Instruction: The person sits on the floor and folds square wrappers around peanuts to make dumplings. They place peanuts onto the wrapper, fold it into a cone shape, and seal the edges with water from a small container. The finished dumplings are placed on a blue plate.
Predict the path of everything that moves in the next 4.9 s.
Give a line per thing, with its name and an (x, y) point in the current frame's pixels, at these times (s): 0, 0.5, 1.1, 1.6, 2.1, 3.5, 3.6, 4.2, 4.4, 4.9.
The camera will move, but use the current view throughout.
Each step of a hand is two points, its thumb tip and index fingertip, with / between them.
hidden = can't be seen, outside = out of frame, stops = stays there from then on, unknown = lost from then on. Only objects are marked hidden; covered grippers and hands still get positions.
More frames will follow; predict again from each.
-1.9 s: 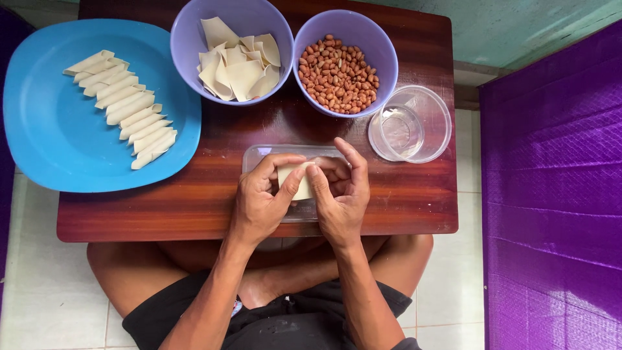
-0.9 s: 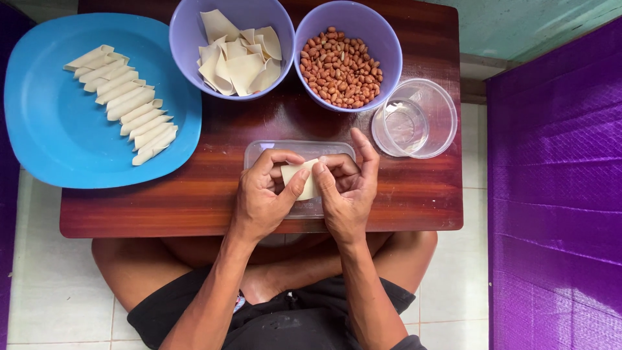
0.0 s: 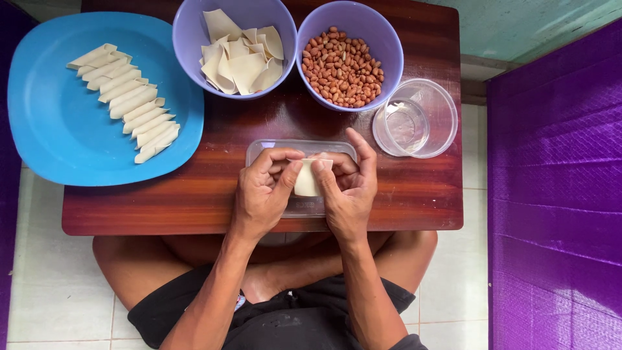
left hand: (296, 164)/(299, 156) (295, 164)/(292, 139) (309, 169)/(305, 158) (309, 168)/(307, 160) (305, 166)/(305, 154) (299, 166)/(302, 152) (308, 172)/(304, 150) (304, 165)/(307, 151) (309, 169)/(315, 152) (307, 166)/(310, 156)

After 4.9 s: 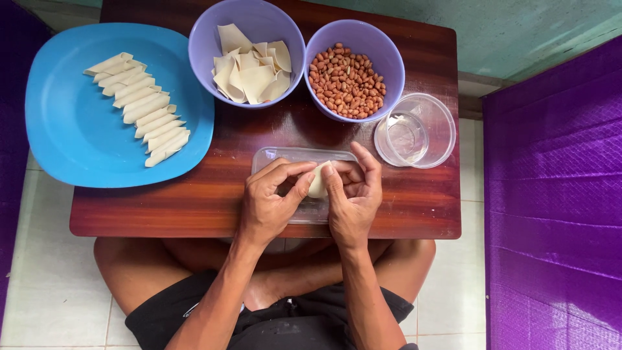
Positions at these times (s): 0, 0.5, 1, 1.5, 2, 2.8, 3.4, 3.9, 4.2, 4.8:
square cream dumpling wrapper: (317, 182) (312, 178) (309, 185) (308, 176) (309, 179) (314, 184) (306, 190) (306, 177) (309, 180) (302, 188)
left hand: (315, 173)/(318, 163) (312, 178)/(305, 155) (304, 172)/(308, 162) (296, 167)/(305, 156) (300, 176)/(309, 162) (304, 173)/(296, 143) (288, 175)/(296, 156) (306, 187)/(305, 156) (306, 188)/(302, 153) (286, 173)/(294, 163)
right hand: (330, 169)/(357, 145) (330, 172)/(361, 146) (323, 176)/(354, 145) (318, 178)/(347, 142) (321, 185)/(347, 145) (333, 193)/(357, 152) (321, 191)/(359, 151) (320, 186)/(365, 146) (321, 188)/(366, 150) (317, 192)/(355, 155)

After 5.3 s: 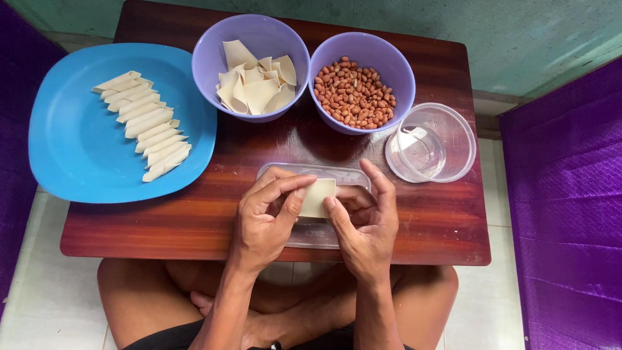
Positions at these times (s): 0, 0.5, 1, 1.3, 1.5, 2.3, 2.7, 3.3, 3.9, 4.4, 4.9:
left hand: (303, 189)/(314, 177) (332, 220)/(324, 176) (331, 217)/(329, 176) (333, 219)/(334, 178) (325, 209)/(322, 168) (303, 180)/(316, 164) (298, 183)/(309, 161) (308, 185)/(311, 154) (314, 194)/(322, 176) (322, 206)/(330, 172) (312, 192)/(315, 163)
right hand: (330, 201)/(368, 161) (346, 200)/(378, 165) (339, 202)/(367, 165) (343, 200)/(370, 165) (347, 198)/(376, 164) (347, 181)/(372, 147) (350, 185)/(363, 152) (334, 194)/(353, 153) (341, 193)/(353, 159) (328, 203)/(350, 160) (330, 206)/(356, 161)

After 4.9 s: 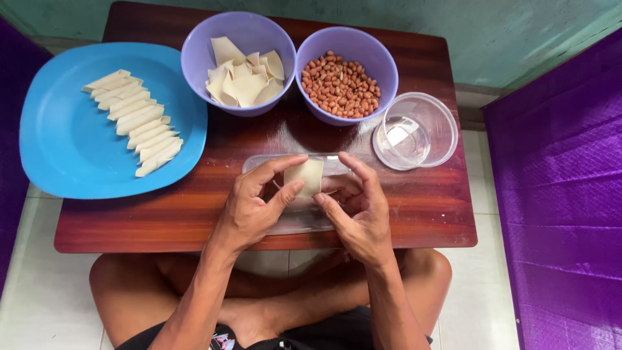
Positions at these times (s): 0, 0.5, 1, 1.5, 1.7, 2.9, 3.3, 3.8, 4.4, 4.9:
square cream dumpling wrapper: (304, 179) (305, 181) (309, 188) (313, 197) (308, 185) (311, 177) (304, 186) stops
left hand: (302, 184)/(304, 155) (312, 193)/(313, 164) (291, 176)/(305, 155) (313, 207)/(306, 148) (305, 191)/(303, 154) (264, 169)/(277, 176) (308, 203)/(305, 165) (306, 206)/(308, 167) (324, 75)/(330, 69) (314, 58)/(334, 54)
right hand: (321, 198)/(344, 153) (319, 199)/(344, 152) (325, 194)/(352, 150) (337, 199)/(356, 156) (320, 197)/(358, 143) (323, 190)/(357, 145) (314, 195)/(323, 149) (313, 199)/(325, 151) (364, 94)/(361, 64) (336, 92)/(333, 71)

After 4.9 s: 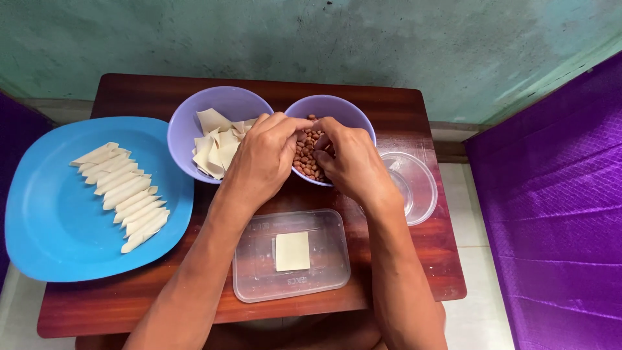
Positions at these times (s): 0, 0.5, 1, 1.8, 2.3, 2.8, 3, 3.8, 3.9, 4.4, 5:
left hand: (293, 134)/(312, 128) (284, 125)/(307, 110) (288, 130)/(305, 110) (284, 269)/(288, 242) (297, 271)/(294, 253) (297, 266)/(295, 255) (297, 267)/(294, 255) (293, 266)/(295, 255) (293, 266)/(295, 256) (291, 274)/(293, 269) (295, 268)/(290, 265)
right hand: (317, 155)/(313, 137) (310, 147)/(303, 110) (303, 143)/(300, 89) (319, 269)/(331, 229) (304, 268)/(312, 227) (305, 267)/(311, 224) (306, 266)/(314, 224) (302, 269)/(309, 227) (303, 266)/(308, 225) (301, 265)/(308, 220) (314, 255)/(319, 217)

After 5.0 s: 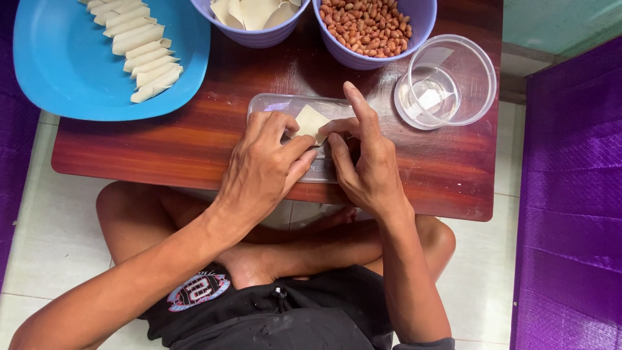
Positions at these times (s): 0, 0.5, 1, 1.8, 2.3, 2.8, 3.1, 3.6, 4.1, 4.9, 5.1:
left hand: (312, 149)/(306, 144) (306, 138)/(301, 142) (309, 142)/(295, 142) (309, 140)/(303, 140) (310, 144)/(308, 136) (310, 139)/(306, 138) (307, 147)/(300, 145) (306, 143)/(300, 143) (303, 142)/(301, 138) (306, 131)/(301, 122) (304, 132)/(300, 129)
right hand: (335, 136)/(349, 85) (335, 136)/(353, 86) (336, 136)/(355, 88) (318, 144)/(330, 95) (323, 141)/(337, 90) (339, 131)/(353, 81) (339, 131)/(354, 81) (317, 147)/(328, 89) (315, 144)/(328, 89) (313, 136)/(321, 82) (313, 133)/(323, 79)

